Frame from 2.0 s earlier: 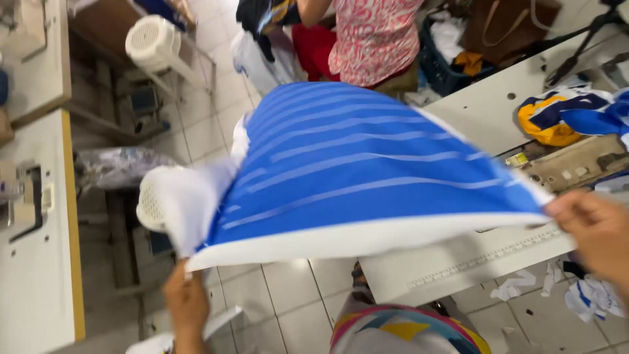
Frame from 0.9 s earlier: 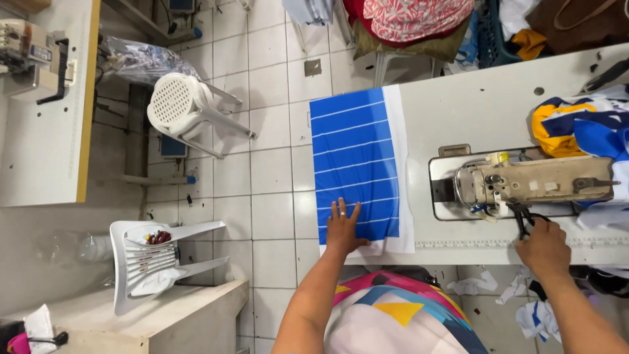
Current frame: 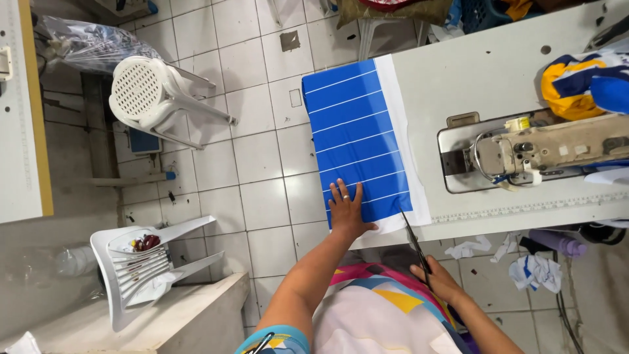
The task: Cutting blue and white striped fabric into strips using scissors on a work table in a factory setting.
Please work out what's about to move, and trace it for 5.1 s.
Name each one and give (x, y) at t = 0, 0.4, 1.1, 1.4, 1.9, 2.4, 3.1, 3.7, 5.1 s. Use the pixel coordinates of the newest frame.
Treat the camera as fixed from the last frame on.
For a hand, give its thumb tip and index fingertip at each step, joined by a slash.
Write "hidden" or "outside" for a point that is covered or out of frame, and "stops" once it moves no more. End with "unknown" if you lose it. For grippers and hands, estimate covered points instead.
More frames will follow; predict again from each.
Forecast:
blue and white striped fabric: (362, 148) (358, 143) (354, 146) (355, 146) (356, 145) (367, 156) (362, 159) (355, 156) (370, 161)
large black scissors: (419, 251) (409, 226) (398, 183) (391, 159) (399, 153) (446, 252) (407, 226) (387, 179) (432, 197)
left hand: (378, 228)/(359, 184) (376, 231)/(359, 184) (377, 230)/(359, 183) (377, 231)/(359, 184) (368, 211)/(369, 200) (379, 225)/(382, 190) (371, 227)/(361, 178) (370, 226)/(361, 177) (397, 246)/(404, 244)
right hand: (412, 267)/(416, 268) (390, 243)/(405, 253) (382, 200)/(399, 211) (372, 176)/(390, 188) (389, 174)/(405, 186) (434, 265)/(441, 274) (391, 245)/(405, 252) (364, 200)/(385, 210) (421, 215)/(431, 227)

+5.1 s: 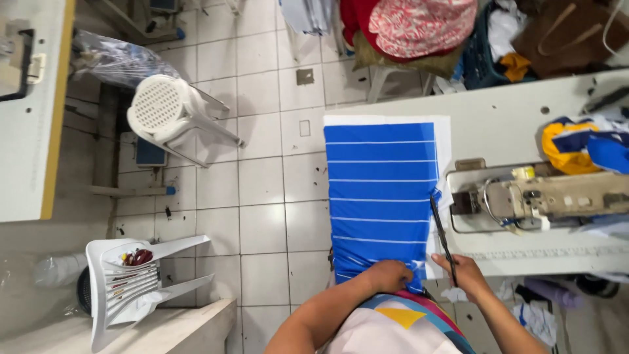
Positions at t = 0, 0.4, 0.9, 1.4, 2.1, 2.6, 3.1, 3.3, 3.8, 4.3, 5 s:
blue and white striped fabric: (381, 197) (378, 212) (380, 211) (378, 209) (374, 208) (372, 206) (383, 220) (413, 208) (407, 179) (423, 173) (423, 168)
large black scissors: (442, 238) (435, 260) (421, 254) (413, 224) (398, 165) (443, 250) (525, 334) (462, 299) (433, 248) (480, 243) (450, 248)
white and blue fabric offcut strip: hidden hidden hidden hidden (430, 236) (439, 262) (509, 328) (484, 298) stops
left hand: (403, 284)/(410, 282) (382, 255)/(381, 209) (385, 258)/(380, 210) (385, 257)/(380, 210) (384, 257)/(379, 210) (372, 258)/(369, 221) (403, 191)/(399, 187) (473, 103)/(466, 110) (383, 248)/(372, 214) (435, 237)/(418, 199) (393, 123)/(378, 86)
right hand: (431, 255)/(440, 267) (420, 275)/(436, 287) (404, 271)/(421, 282) (393, 238)/(409, 252) (386, 182)/(399, 192) (454, 282)/(457, 268) outside/(523, 346) (457, 323)/(465, 308) (433, 274)/(439, 261) (500, 276)/(503, 256) (464, 281)/(472, 257)

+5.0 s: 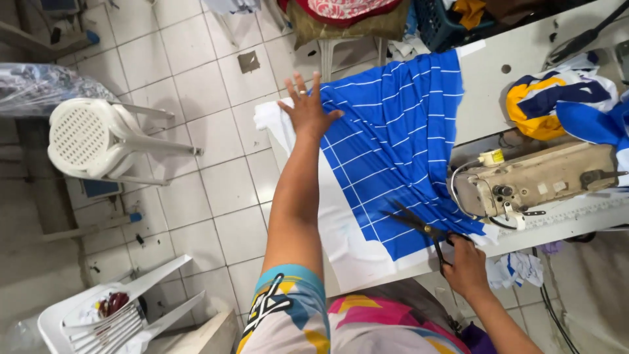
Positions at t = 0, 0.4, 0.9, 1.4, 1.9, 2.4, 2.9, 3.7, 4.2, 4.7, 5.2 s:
blue and white striped fabric: (383, 157) (380, 161) (375, 171) (373, 179) (376, 185) (380, 182) (381, 173) (387, 174) (392, 195) (385, 187) (381, 187)
large black scissors: (428, 231) (430, 259) (408, 309) (380, 286) (366, 261) (345, 211) (336, 187) (422, 210) (486, 305) (413, 297) (362, 241)
wide white fabric offcut strip: hidden hidden hidden hidden hidden hidden hidden (317, 170) (336, 221) (332, 215) (327, 209)
left hand: (342, 113)/(316, 73) (332, 183)/(309, 150) (346, 282)/(331, 240) (343, 291)/(331, 245) (341, 297)/(330, 248) (335, 287)/(332, 244) (335, 280)/(331, 244) (324, 241)/(317, 228) (355, 270)/(350, 252) (346, 285)/(343, 259) (349, 290)/(342, 251)
right hand: (446, 264)/(451, 238) (426, 283)/(439, 282) (409, 332)/(420, 319) (370, 308)/(378, 308) (354, 288)/(372, 294) (328, 224)/(346, 232) (326, 210)/(342, 214) (437, 241)/(440, 237) (492, 336)/(505, 328) (422, 313)/(437, 327) (357, 262)/(376, 270)

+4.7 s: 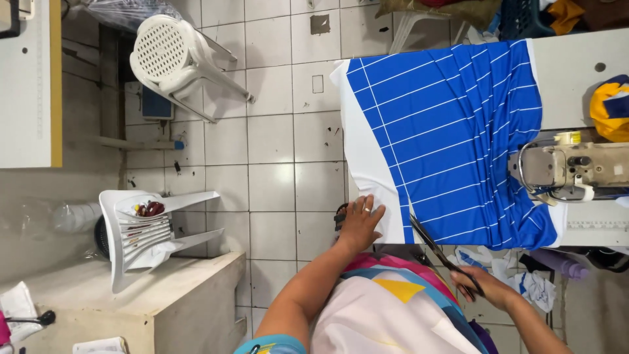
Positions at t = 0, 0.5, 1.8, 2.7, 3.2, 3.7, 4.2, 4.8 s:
blue and white striped fabric: (447, 148) (444, 147) (430, 128) (463, 153) (449, 164) (461, 176) (452, 178) (457, 229)
large black scissors: (442, 258) (408, 195) (349, 59) (451, 283) outside (428, 333) (316, 324) (309, 347)
wide white fabric offcut strip: (374, 177) (374, 170) (377, 162) (373, 253) (488, 298) (496, 303) stops
left hand: (378, 235)/(383, 210) (381, 239)/(383, 203) (371, 231)/(383, 213) (432, 282)/(443, 276) (379, 198)/(388, 159) (435, 217)/(468, 200) (408, 245)/(462, 242) (455, 254)/(499, 230)
right hand: (449, 272)/(458, 288) (399, 212)/(413, 226) (344, 66)/(358, 80) (426, 285)/(434, 286) (563, 349)/outside (412, 326)/(409, 331) (312, 316)/(310, 317) (306, 336)/(296, 336)

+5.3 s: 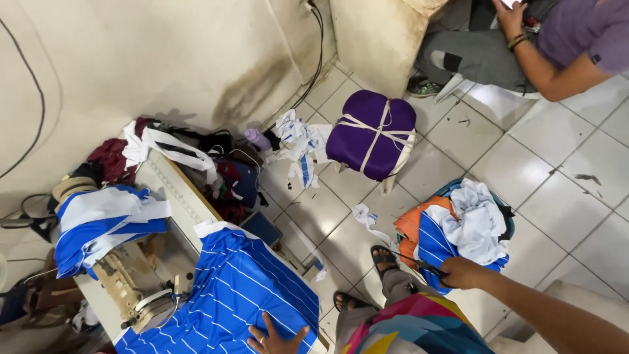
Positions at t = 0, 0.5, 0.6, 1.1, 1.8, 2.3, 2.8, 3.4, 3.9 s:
blue and white striped fabric: (241, 300) (237, 308) (236, 310) (212, 346) outside outside outside (220, 349) (220, 335)
large black scissors: (425, 265) (381, 293) (374, 305) (354, 343) outside outside outside (352, 353) (361, 302)
right hand: (437, 283)/(445, 283) (393, 309)/(399, 305) (383, 322)/(394, 318) outside outside outside outside outside (370, 330)/(374, 316)

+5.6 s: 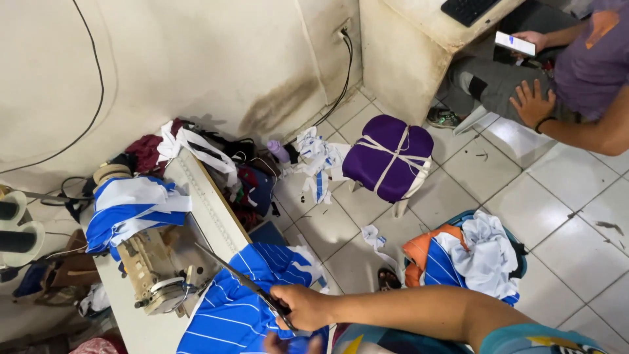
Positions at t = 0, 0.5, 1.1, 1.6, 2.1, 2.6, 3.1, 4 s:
blue and white striped fabric: (241, 300) (249, 305) outside outside outside (177, 327) (200, 318) (185, 321)
large black scissors: (255, 290) (281, 225) (218, 207) outside (54, 254) (121, 295) (241, 293) (241, 288)
right hand: (277, 325)/(280, 313) (287, 273)/(290, 264) (246, 270)/(249, 256) outside (64, 273)/(48, 263) (148, 315)/(146, 300) (254, 299)/(255, 288) (252, 290)/(250, 277)

